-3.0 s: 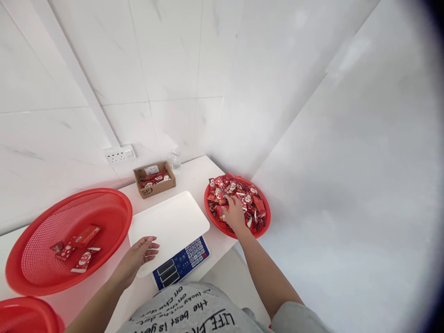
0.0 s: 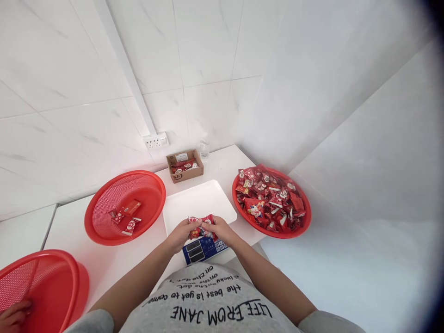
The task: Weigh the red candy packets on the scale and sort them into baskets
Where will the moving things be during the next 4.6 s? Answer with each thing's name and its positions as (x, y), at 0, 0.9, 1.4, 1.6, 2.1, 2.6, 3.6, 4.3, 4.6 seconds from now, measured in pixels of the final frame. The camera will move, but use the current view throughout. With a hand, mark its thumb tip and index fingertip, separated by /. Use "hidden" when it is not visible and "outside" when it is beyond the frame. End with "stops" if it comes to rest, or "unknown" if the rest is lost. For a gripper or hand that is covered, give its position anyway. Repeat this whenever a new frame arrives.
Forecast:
left hand: (203, 219)/(205, 225) (202, 219)/(206, 223) (198, 216)/(199, 222) (197, 217)/(201, 223) (198, 217)/(199, 225) (199, 220)/(199, 229) (201, 220)/(197, 235) (198, 218)/(199, 231) (196, 217)/(204, 229)
right hand: (201, 224)/(198, 225) (201, 220)/(201, 228) (199, 224)/(200, 230) (199, 224)/(202, 230) (200, 221)/(200, 231) (203, 220)/(199, 233) (201, 224)/(198, 236) (202, 223)/(201, 235) (201, 227)/(203, 236)

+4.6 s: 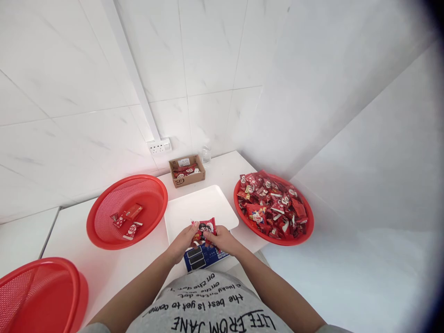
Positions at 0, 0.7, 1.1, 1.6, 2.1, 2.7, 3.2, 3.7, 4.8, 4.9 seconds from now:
right hand: (203, 231)/(205, 241) (204, 227)/(202, 234) (203, 227)/(201, 236) (205, 225)/(206, 235) (203, 228)/(202, 235) (206, 225)/(203, 235) (208, 224)/(206, 233) (207, 224)/(206, 233) (205, 230)/(202, 233) (205, 230)/(200, 232)

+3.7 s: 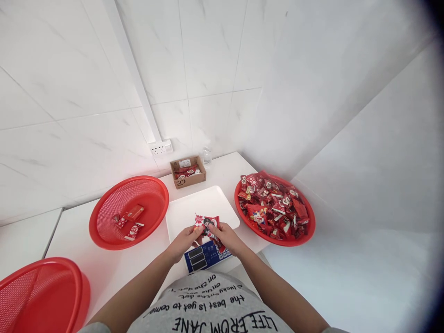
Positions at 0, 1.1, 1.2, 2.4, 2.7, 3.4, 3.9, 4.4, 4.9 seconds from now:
right hand: (208, 224)/(207, 233) (206, 230)/(203, 233) (205, 230)/(201, 233) (206, 228)/(206, 236) (206, 229)/(207, 238) (203, 234)/(206, 240) (208, 229)/(204, 237) stops

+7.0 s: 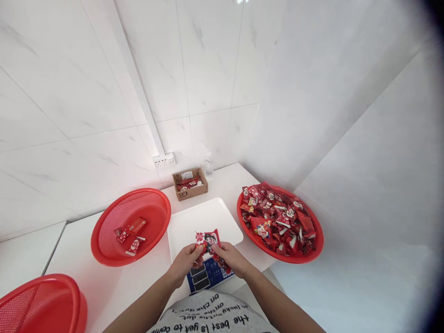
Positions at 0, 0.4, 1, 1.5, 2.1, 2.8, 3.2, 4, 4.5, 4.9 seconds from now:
large red cartoon candy packet: (207, 240) (209, 222) (209, 222) (209, 222) (206, 218) (210, 215) stops
small dark red candy packet: hidden (218, 249) (204, 251) (192, 230) (193, 223) (195, 218) stops
left hand: (204, 244)/(203, 254) (199, 244)/(200, 250) (207, 248)/(204, 245) (197, 229)/(195, 226) (199, 241)/(201, 230) (189, 247)/(188, 234) (189, 248)/(189, 236) (189, 251)/(191, 242) (192, 253)/(195, 246) (198, 252)/(201, 246)
right hand: (211, 243)/(212, 253) (210, 236)/(210, 240) (205, 256)/(206, 232) (213, 250)/(210, 237) (207, 240)/(203, 226) (249, 216)/(248, 205) (254, 218)/(252, 212) (255, 215)/(251, 212) (257, 218)/(253, 204) (260, 210)/(255, 206)

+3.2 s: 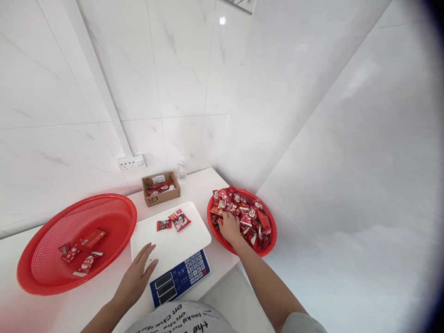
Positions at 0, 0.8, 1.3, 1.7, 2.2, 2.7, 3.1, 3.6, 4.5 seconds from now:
red candy packet with white emblem: hidden hidden hidden hidden hidden (172, 254) (179, 241) stops
red and gold candy packet: hidden hidden hidden hidden (233, 207) (166, 251) (162, 239) (158, 248) (161, 245)
narrow red candy packet: hidden hidden hidden hidden hidden hidden (161, 253) (152, 263) (158, 269)
left hand: (154, 259)/(155, 246) (153, 262)/(157, 251) (157, 263)/(161, 255) (163, 261)/(167, 254) (175, 252)/(178, 243) (167, 247)/(172, 250) (160, 240)/(161, 240) (154, 248)/(155, 248) (159, 258)/(161, 258)
right hand: (222, 221)/(220, 215) (223, 217)/(219, 215) (224, 220)/(222, 207) (227, 213)/(224, 209) (227, 206)/(229, 203) (169, 255)/(166, 243) (175, 243)/(175, 233) (184, 239)/(185, 227) (167, 267)/(164, 262)

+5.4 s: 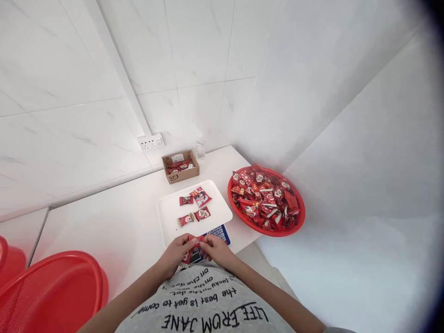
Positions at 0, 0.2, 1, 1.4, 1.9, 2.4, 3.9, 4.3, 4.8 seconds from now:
large red cartoon candy packet: (201, 197) (201, 197) (201, 197) (201, 197) (201, 197) (203, 204) (200, 212) stops
red candy packet with white emblem: (202, 214) (202, 214) (202, 214) (202, 214) (202, 214) (199, 220) (180, 220) (130, 211) (108, 234)
red and gold candy packet: (186, 219) (186, 219) (186, 219) (186, 219) (186, 219) (186, 219) (186, 219) (186, 219) (180, 206)
narrow red candy packet: (197, 240) (198, 230) (188, 207) stops
red candy packet with white lettering: (187, 256) (184, 250) (202, 239) (213, 237) (212, 234) (213, 235) (216, 230) (215, 235) (216, 235)
left hand: (199, 238)/(197, 245) (192, 233)/(191, 237) (193, 230)/(193, 220) (187, 217)/(188, 207) (198, 206)/(196, 193) (202, 216)/(204, 203) (179, 223)/(179, 221) (151, 207)/(154, 209) (181, 211)/(184, 203)
right hand: (197, 244)/(201, 247) (199, 230)/(203, 236) (197, 246)/(197, 240) (207, 243)/(208, 238) (208, 239)/(209, 237) (209, 237)/(209, 235) (211, 233)/(211, 223) (214, 239)/(211, 225) (216, 239)/(211, 224)

